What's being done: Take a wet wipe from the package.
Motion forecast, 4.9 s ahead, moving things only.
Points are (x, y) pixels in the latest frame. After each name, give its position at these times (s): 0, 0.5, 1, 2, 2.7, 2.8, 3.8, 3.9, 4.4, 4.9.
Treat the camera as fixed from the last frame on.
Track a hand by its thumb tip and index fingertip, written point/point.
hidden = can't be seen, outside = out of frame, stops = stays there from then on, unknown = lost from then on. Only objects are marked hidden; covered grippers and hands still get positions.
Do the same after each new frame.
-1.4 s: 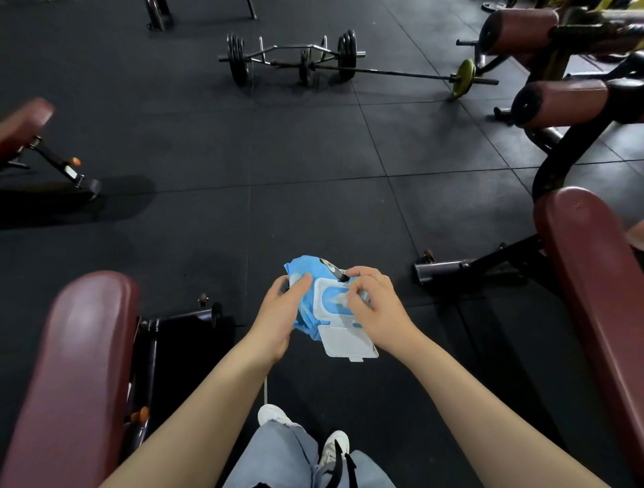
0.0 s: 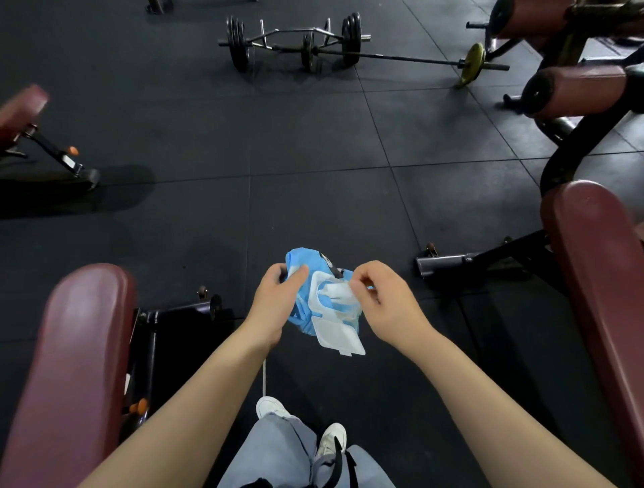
blue wet wipe package: (321, 293) (328, 283) (319, 275) (304, 300) (312, 305) (313, 302) (315, 294) (316, 293) (309, 293) (311, 301)
white wet wipe: (340, 291) (351, 264) (341, 288) (335, 265) (340, 252) (342, 247) (340, 253) (338, 252) (341, 240) (354, 230)
left hand: (303, 266)/(302, 274) (300, 259)/(303, 262) (294, 256)/(295, 255) (280, 277)/(281, 282) (283, 281)/(289, 285) (284, 278)/(290, 282) (296, 271)/(303, 272) (307, 262)/(309, 271) (312, 264)/(290, 268) (310, 272)/(321, 265)
right hand: (354, 281)/(353, 287) (382, 256)/(376, 264) (366, 259)/(362, 273) (351, 234)/(351, 238) (359, 192)/(358, 198) (359, 184)/(361, 191) (357, 213)/(353, 222) (355, 214)/(348, 224) (364, 193)/(359, 204) (380, 180)/(374, 190)

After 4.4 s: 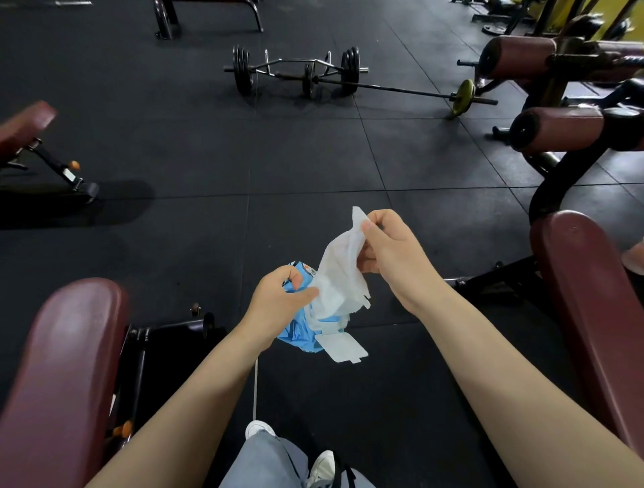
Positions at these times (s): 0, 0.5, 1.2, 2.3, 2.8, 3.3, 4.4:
blue wet wipe package: (309, 314) (311, 322) (306, 332) (308, 306) (313, 314) (318, 316) (334, 319)
white wet wipe: (342, 264) (355, 255) (419, 217) (352, 314) (381, 362) (385, 383) (371, 383)
left hand: (313, 285)/(292, 289) (311, 294)/(322, 287) (316, 305)/(302, 316) (308, 299)/(314, 283) (314, 305)/(323, 289) (309, 309)/(323, 295) (314, 308)/(325, 295)
right hand: (365, 220)/(360, 230) (381, 209)/(375, 218) (444, 184)/(441, 186) (352, 318)/(342, 324) (328, 312)/(321, 293) (328, 317)/(341, 302) (338, 312)/(351, 314)

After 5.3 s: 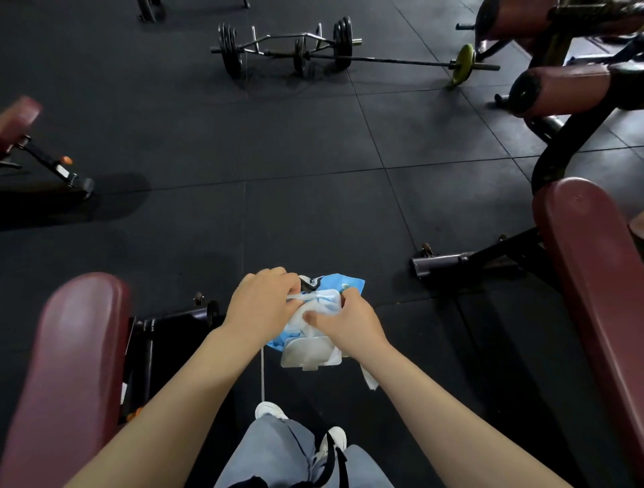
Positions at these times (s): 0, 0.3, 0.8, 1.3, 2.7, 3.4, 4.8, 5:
blue wet wipe package: (313, 315) (312, 314) (310, 323) (309, 329) (323, 307) (325, 337) (306, 362) (306, 362)
white wet wipe: (369, 377) (358, 381) (386, 364) (389, 362) (365, 367) (371, 374) (318, 317) (303, 320)
left hand: (298, 293)/(292, 298) (304, 307)/(293, 307) (305, 303)/(299, 309) (306, 304)/(302, 311) (304, 293)/(309, 300) (314, 321)/(312, 332) (310, 319)/(313, 295) (297, 317)/(299, 322)
right hand: (304, 311)/(333, 307) (302, 308)/(335, 305) (318, 309)/(341, 306) (329, 323)/(342, 310) (359, 304)/(338, 315) (332, 322)/(338, 320) (318, 302)/(318, 295) (317, 302)/(318, 290)

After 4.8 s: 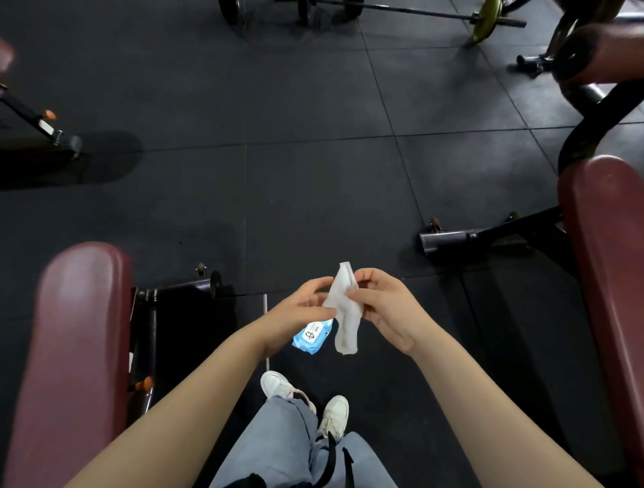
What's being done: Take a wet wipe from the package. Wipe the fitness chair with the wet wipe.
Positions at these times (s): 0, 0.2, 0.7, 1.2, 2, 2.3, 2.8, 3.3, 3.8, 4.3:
white wet wipe: (345, 307) (331, 310) (269, 328) (90, 341) outside outside outside (19, 285) (31, 254) (25, 428)
left hand: (339, 310)/(338, 282) (326, 309)/(325, 312) (252, 320)/(255, 325) (50, 352)/(61, 333) outside outside outside (5, 302)/(11, 289) (35, 355)/(29, 354) (35, 432)/(14, 450)
right hand: (347, 292)/(345, 283) (346, 292)/(346, 278) (315, 308)/(315, 304) (116, 323)/(130, 352) outside outside outside (30, 281)/(31, 289) (35, 253)/(31, 252) (40, 420)/(42, 428)

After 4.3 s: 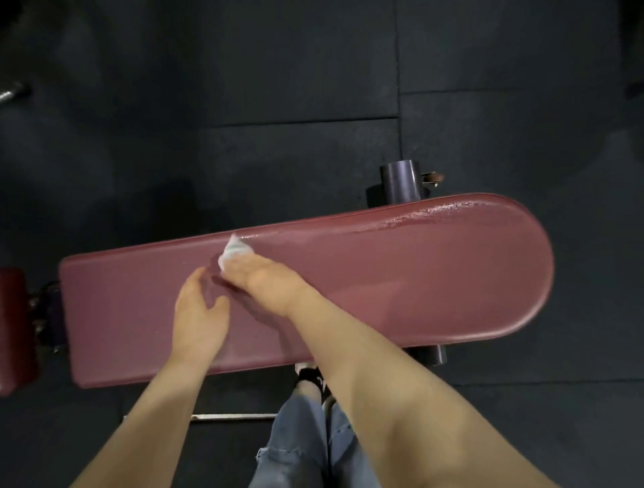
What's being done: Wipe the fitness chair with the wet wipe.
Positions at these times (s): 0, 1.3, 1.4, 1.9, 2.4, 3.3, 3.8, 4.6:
white wet wipe: (235, 252) (515, 246) (547, 255) (289, 313) (406, 271) (284, 327) (503, 320) (386, 327)
left hand: (219, 299)/(202, 268) (276, 341)/(262, 300) (281, 345)/(270, 302) (255, 350)/(238, 309) (263, 364)/(250, 321) (272, 364)/(265, 319) (283, 364)/(281, 316) (267, 356)/(260, 311)
right hand: (242, 278)/(235, 268) (518, 276)/(505, 250) (542, 284)/(541, 254) (283, 346)/(281, 328) (373, 288)/(382, 277) (320, 346)/(311, 322) (521, 360)/(501, 326) (384, 371)/(376, 336)

